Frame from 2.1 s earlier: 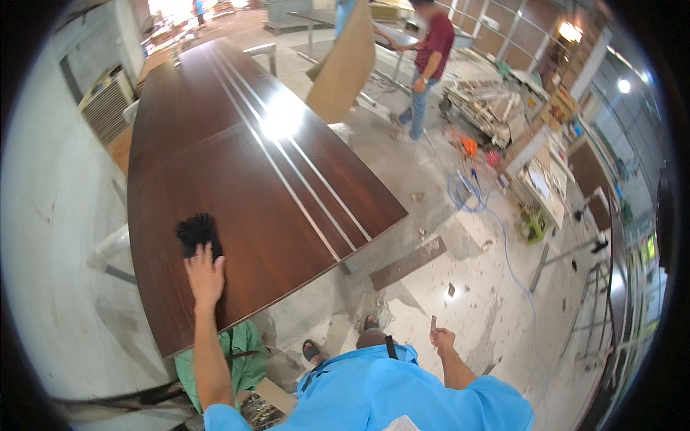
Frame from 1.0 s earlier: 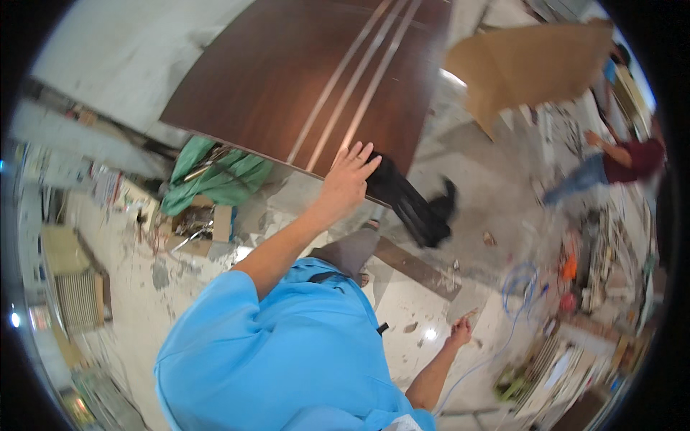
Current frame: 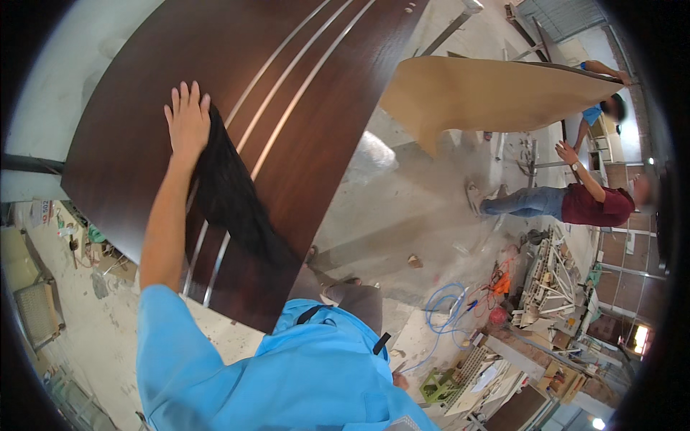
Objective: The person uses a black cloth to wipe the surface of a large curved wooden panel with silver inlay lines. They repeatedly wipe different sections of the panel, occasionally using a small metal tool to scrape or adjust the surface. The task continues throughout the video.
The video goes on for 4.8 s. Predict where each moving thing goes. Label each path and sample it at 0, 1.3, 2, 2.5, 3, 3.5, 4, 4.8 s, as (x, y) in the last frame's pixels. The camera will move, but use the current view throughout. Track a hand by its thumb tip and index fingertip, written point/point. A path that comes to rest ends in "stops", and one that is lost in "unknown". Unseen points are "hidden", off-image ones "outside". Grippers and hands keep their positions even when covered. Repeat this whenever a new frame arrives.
black cloth: (229, 192) (336, 62) (279, 253) (271, 282) (267, 288) stops
small flat metal blade: hidden (490, 63) (345, 70) (292, 104) (297, 101) stops
left hand: (206, 96)/(194, 82) (377, 29)/(357, 14) (219, 262)/(204, 289) (222, 288)/(224, 279) (220, 289)/(219, 283) (218, 296)/(218, 283) (221, 291)/(211, 283) (219, 292)/(211, 282)
right hand: (393, 375)/(392, 377) (493, 69)/(491, 66) (357, 75)/(356, 74) (301, 112)/(299, 108) (306, 106)/(305, 103) stops

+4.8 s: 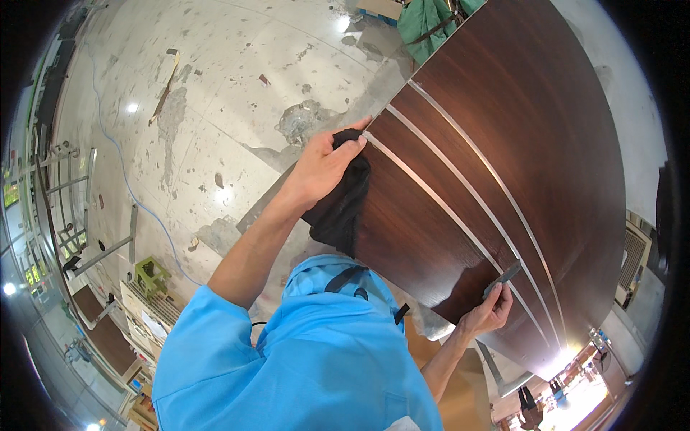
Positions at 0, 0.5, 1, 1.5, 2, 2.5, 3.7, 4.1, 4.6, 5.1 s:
black cloth: (344, 203) (343, 202) (344, 201) (344, 201) (343, 199) (344, 201) (336, 190) (339, 194) (343, 200) (334, 197)
left hand: (361, 139)/(367, 122) (358, 135)/(367, 118) (371, 146)/(372, 120) (370, 148)/(371, 123) (369, 141)/(370, 115) (376, 146)/(375, 110) (362, 141)/(369, 121) (365, 143)/(370, 114) (359, 147)/(371, 115) (352, 147)/(368, 114)

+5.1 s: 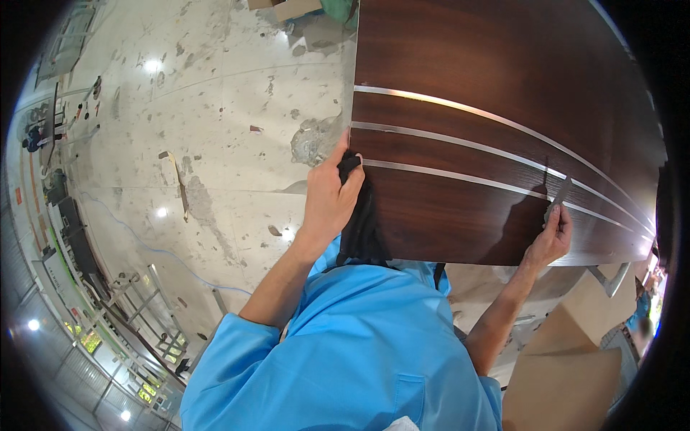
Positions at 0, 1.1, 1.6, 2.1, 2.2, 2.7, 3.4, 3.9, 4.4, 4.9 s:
black cloth: (362, 219) (361, 221) (362, 206) (363, 204) (361, 204) (362, 193) (359, 189) stops
left hand: (351, 168)/(347, 130) (353, 162)/(352, 134) (375, 133)/(362, 104) (383, 129)/(368, 108) (382, 129)/(366, 110) (361, 87)/(362, 73) (353, 89)/(357, 73) (356, 90)/(359, 75) (363, 82)/(359, 60) (356, 86)/(357, 61)

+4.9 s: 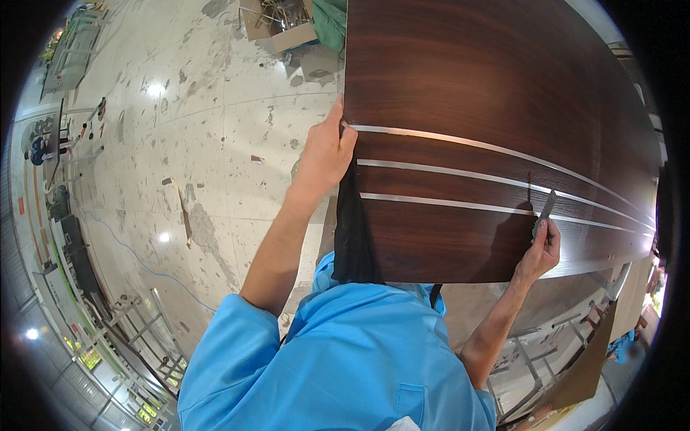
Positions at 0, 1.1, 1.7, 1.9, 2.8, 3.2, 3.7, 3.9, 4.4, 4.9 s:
black cloth: (351, 218) (353, 219) (361, 239) (435, 212) (537, 214) (598, 228) (619, 230) (606, 248) (617, 248) (632, 254)
small flat metal blade: (546, 210) (544, 210) (532, 195) (553, 206) (523, 340) (562, 325) (597, 318) (606, 315) (615, 305) (645, 267)
left hand: (346, 122)/(346, 97) (379, 130)/(354, 92) (390, 134)/(424, 119) (508, 114)/(527, 110) (604, 214)/(611, 195) (620, 239)/(628, 227) (633, 221)/(636, 210) (634, 214)/(635, 202) (631, 228)/(631, 220) (637, 240)/(640, 233)
right hand: (544, 223)/(545, 217) (542, 223)/(543, 217) (528, 210)/(530, 208) (550, 214)/(547, 207) (519, 346)/(519, 342) (560, 330)/(560, 327) (595, 322)/(595, 320) (605, 316)/(605, 315) (616, 305)/(614, 303) (644, 270)/(643, 269)

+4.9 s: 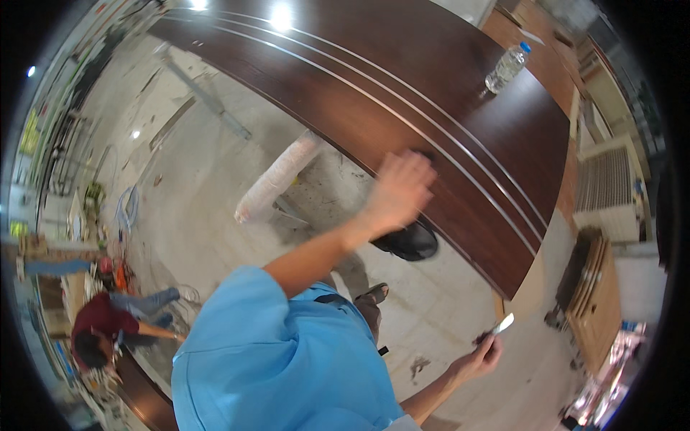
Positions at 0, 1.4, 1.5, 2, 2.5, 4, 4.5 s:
black cloth: (410, 237) (307, 152) (308, 153) (313, 163) (314, 163) (332, 174) (330, 159)
small flat metal blade: (498, 328) (489, 219) (489, 220) (492, 218) (493, 216) (494, 211) (493, 211)
left hand: (422, 192)/(425, 168) (291, 110)/(288, 111) (284, 109)/(286, 109) (274, 111)/(279, 112) (275, 105)/(278, 108) (327, 130)/(300, 122) (329, 93)/(309, 80)
right hand: (491, 336)/(489, 333) (491, 227)/(490, 226) (492, 227)/(491, 227) (494, 225)/(492, 225) (495, 224)/(493, 224) (496, 218)/(495, 217) (496, 218)/(494, 218)

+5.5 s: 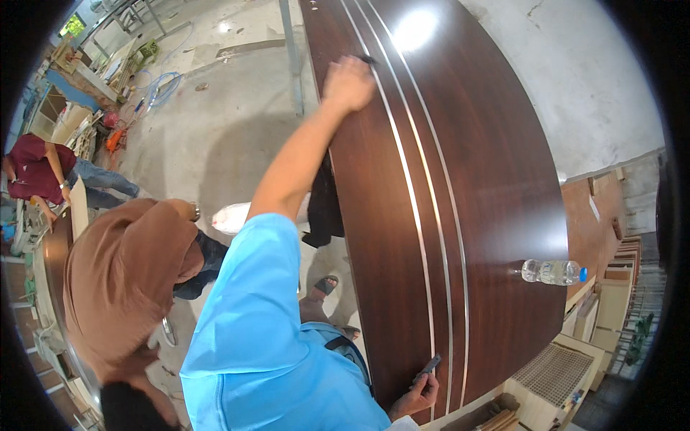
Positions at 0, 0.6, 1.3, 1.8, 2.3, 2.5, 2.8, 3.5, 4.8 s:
black cloth: (323, 205) (309, 104) (315, 162) (355, 134) (323, 252) (355, 370) (353, 356) (333, 315) (442, 362)
small flat metal blade: (429, 369) (427, 370) (429, 371) (431, 367) (435, 371) (460, 403) outside outside (497, 402)
left hand: (370, 80)/(360, 62) (315, 53)/(313, 64) (329, 91)/(321, 76) (378, 184)/(378, 161) (396, 237)/(399, 210) (407, 386)/(420, 368) (418, 347)/(429, 339) (367, 279)/(366, 270) (476, 365)/(483, 360)
right hand: (424, 376)/(424, 374) (423, 379)/(423, 378) (425, 378)/(426, 376) (427, 375)/(427, 372) (432, 381)/(429, 379) (452, 411)/(447, 410) outside outside (490, 407)/(488, 402)

